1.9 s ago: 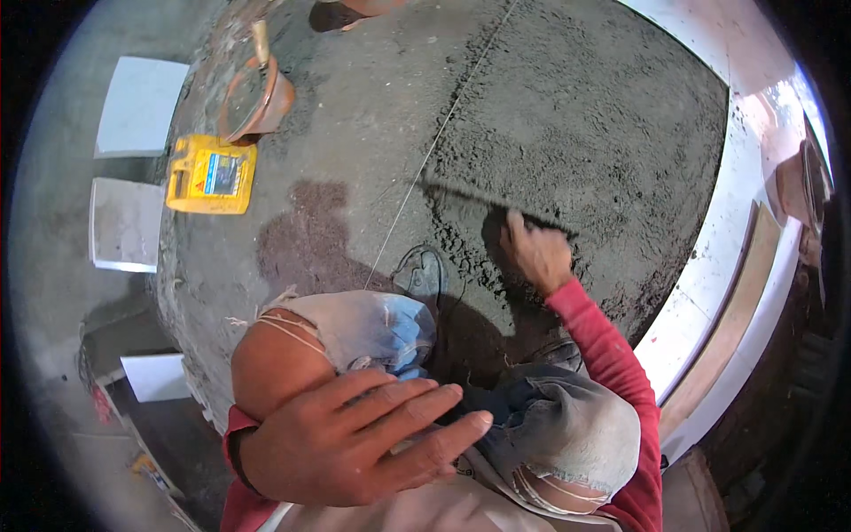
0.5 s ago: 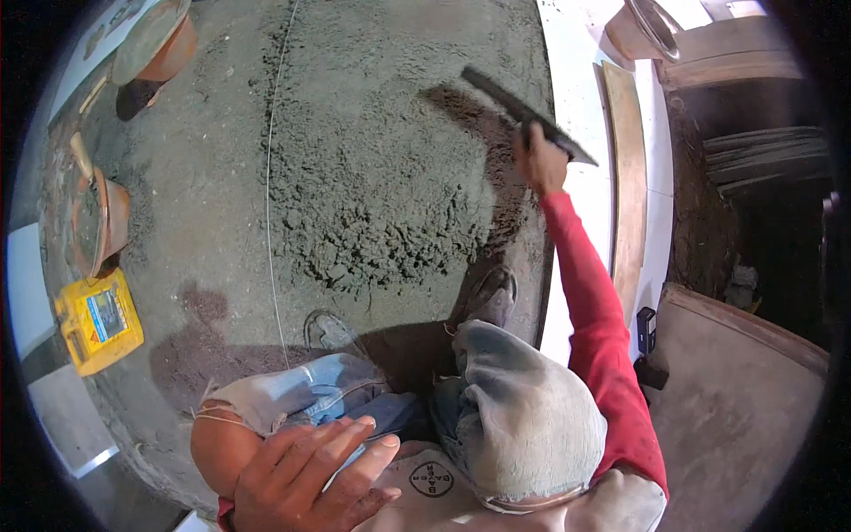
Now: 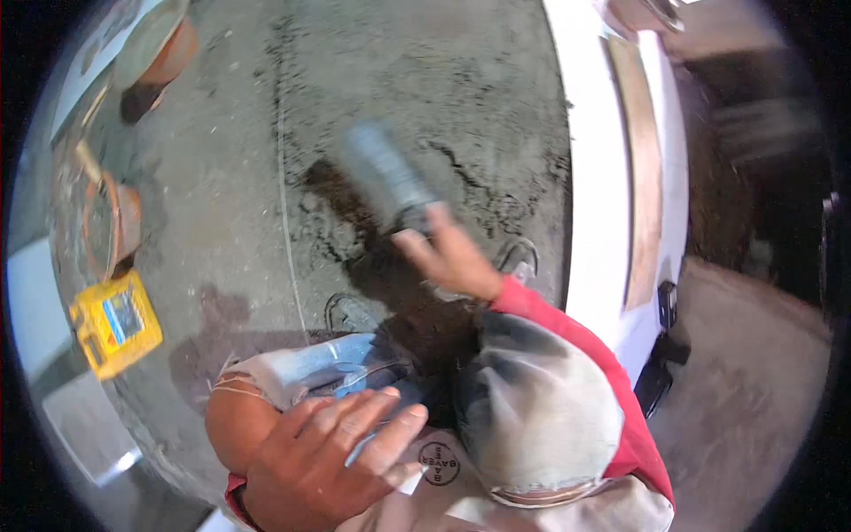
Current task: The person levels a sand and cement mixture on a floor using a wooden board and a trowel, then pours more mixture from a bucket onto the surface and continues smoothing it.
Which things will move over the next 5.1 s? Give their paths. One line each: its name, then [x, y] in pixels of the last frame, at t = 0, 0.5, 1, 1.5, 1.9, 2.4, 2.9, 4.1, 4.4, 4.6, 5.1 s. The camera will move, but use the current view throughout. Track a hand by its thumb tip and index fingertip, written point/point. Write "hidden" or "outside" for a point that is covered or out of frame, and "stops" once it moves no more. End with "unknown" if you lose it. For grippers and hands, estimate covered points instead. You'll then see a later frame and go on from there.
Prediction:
rectangular steel trowel: [406, 206] [499, 158] [503, 151] [571, 164] [446, 147] [518, 95] [492, 78] [371, 197] outside [429, 153] [599, 282]
left hand: [422, 472]/[413, 420] [411, 476]/[415, 426] [401, 477]/[405, 438] [413, 457]/[409, 408] [416, 444]/[394, 385] [430, 444]/[409, 390] [435, 438]/[409, 388] [420, 504]/[409, 463] [334, 495]/[315, 427] [272, 451]/[260, 377] [270, 148]/[284, 120]
right hand: [403, 238]/[424, 213] [491, 166]/[507, 177] [496, 165]/[513, 173] [586, 162]/[578, 181] [459, 152]/[468, 155] [522, 104]/[540, 103] [500, 65]/[508, 57] [390, 206]/[408, 183] [489, 71]/[529, 41] [425, 206]/[446, 188] [601, 297]/[611, 301]

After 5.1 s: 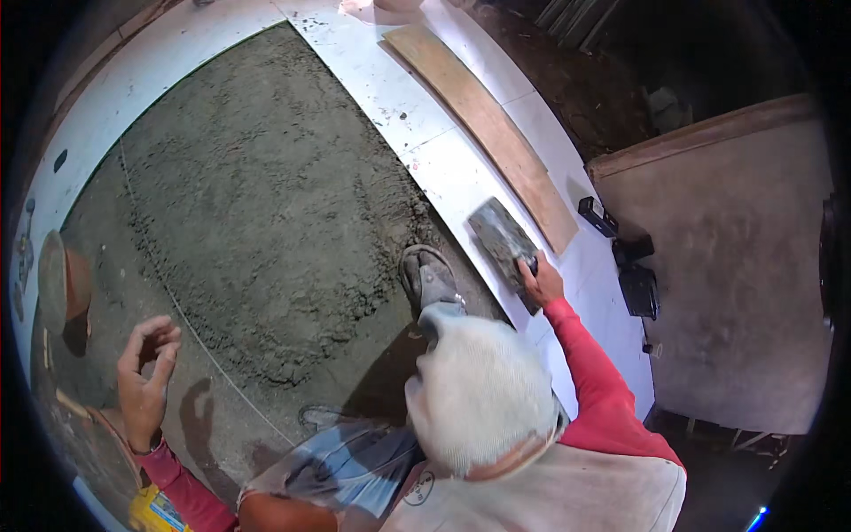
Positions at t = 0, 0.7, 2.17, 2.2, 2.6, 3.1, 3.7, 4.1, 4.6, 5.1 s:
long wooden board: [489, 129] [459, 56] [219, 49] [220, 48] [219, 54] [279, 22] [240, 49] [258, 58] [297, 74] [264, 142]
left hand: [165, 349]/[162, 324] [348, 104]/[363, 60] [137, 86]/[144, 65] [139, 86]/[145, 65] [146, 79]/[144, 74] [137, 86]/[134, 77] [184, 71]/[168, 66] [190, 89]/[173, 84] [207, 129]/[199, 121] [221, 177]/[218, 166]
right hand: [519, 264]/[533, 260] [545, 153]/[542, 142] [273, 10]/[281, 4] [274, 12]/[281, 5] [283, 6]/[287, 1] outside [323, 4]/outside [333, 11]/outside [362, 40]/[361, 29] [390, 77]/[391, 75]

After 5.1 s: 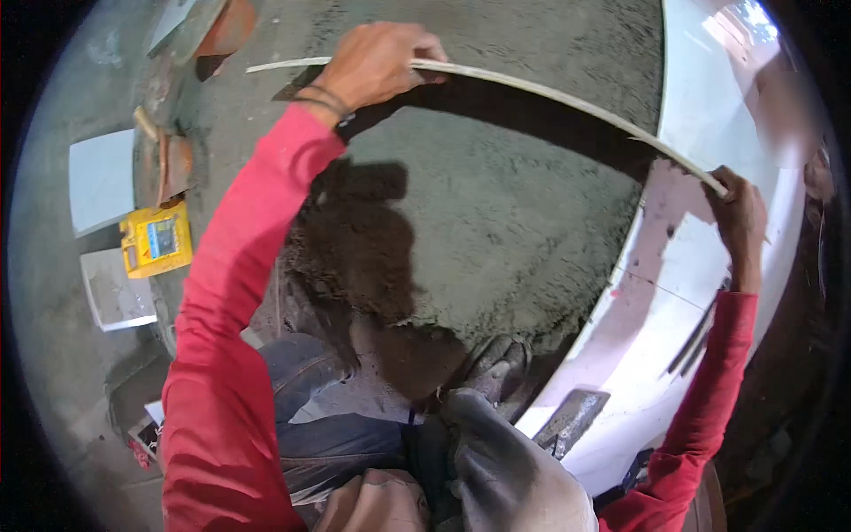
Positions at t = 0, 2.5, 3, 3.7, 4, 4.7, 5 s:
long wooden board: [512, 82] [620, 54] [493, 138] [455, 204] [470, 218] [440, 228] [500, 56]
left hand: [424, 71]/[432, 56] outside [360, 125]/[378, 109] [365, 207]/[377, 187] [359, 203]/[368, 186] [325, 206]/[351, 188] [370, 33]/[375, 20]

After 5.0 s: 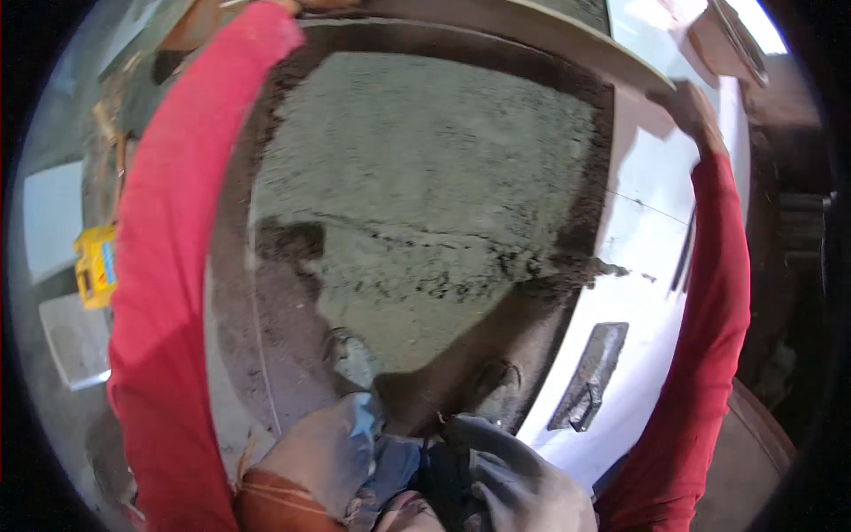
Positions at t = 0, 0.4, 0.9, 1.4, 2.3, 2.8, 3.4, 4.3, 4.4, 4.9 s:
long wooden board: [479, 20] [562, 35] [549, 27] [461, 74] [465, 203] [452, 227] [494, 170] [692, 259] stops
left hand: outside outside outside [358, 79]/[365, 66] [314, 211]/[341, 187] [289, 267]/[319, 234] [244, 288]/[191, 267] [331, 345]/[333, 338] [350, 334]/[354, 317] [378, 319]/[385, 298]
right hand: [654, 93]/[661, 91] [659, 67]/[674, 67] [639, 61]/[647, 41] [645, 132]/[652, 123] [639, 258]/[634, 245] [656, 293]/[651, 269] [649, 375]/[662, 374] [655, 363]/[650, 365] [611, 395]/[613, 392] [588, 376]/[601, 380]

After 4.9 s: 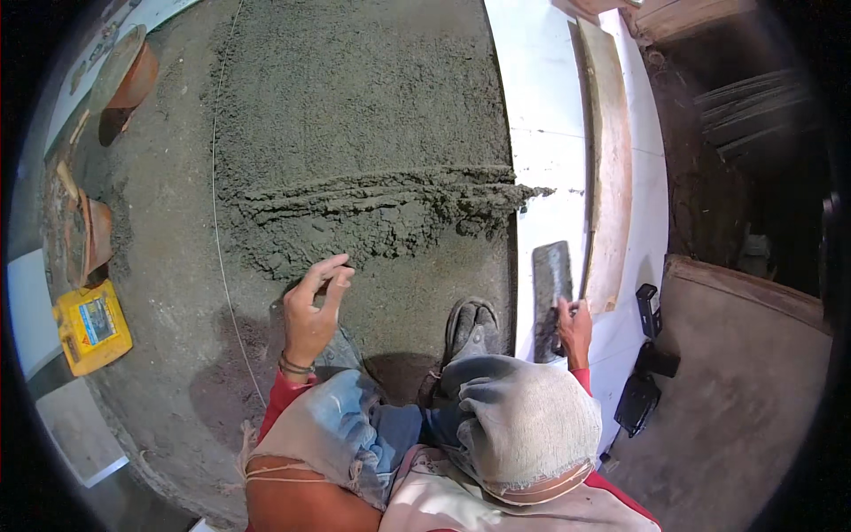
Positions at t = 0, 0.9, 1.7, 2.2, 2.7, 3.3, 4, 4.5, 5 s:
rectangular steel trowel: [552, 301] [488, 215] [328, 16] outside outside outside [272, 13] outside outside
left hand: [342, 275]/[343, 259] [468, 215]/[443, 172] [175, 241]/[182, 209] [219, 372]/[245, 361] [205, 347]/[227, 339] [213, 349]/[235, 333] [211, 341]/[229, 327] [228, 375]/[245, 369] [244, 386]/[255, 384]
right hand: [558, 302]/[573, 303] [473, 235]/[490, 243] outside/[345, 15] outside outside outside [259, 3]/outside outside outside

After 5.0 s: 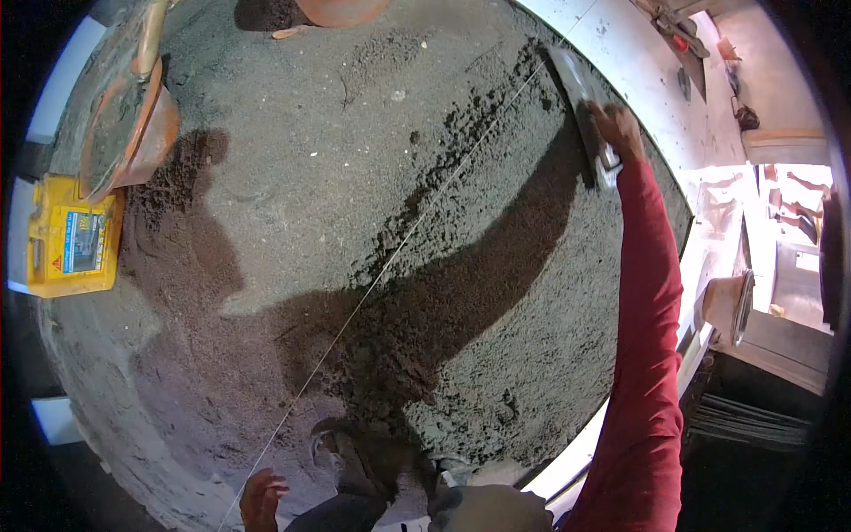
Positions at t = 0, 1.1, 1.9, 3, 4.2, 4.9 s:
rectangular steel trowel: [586, 117] [526, 439] [684, 252] [568, 125] [581, 268] [464, 422]
left hand: [270, 488]/[266, 471] [477, 439]/[472, 396] [331, 443]/[327, 408] [267, 427]/[273, 397] [390, 423]/[391, 393] [462, 409]/[453, 376]
right hand: [591, 109]/[598, 112] [518, 456]/[533, 447] [671, 264]/[677, 268] [582, 104]/[586, 116] [591, 290]/[598, 283] [460, 444]/[479, 428]

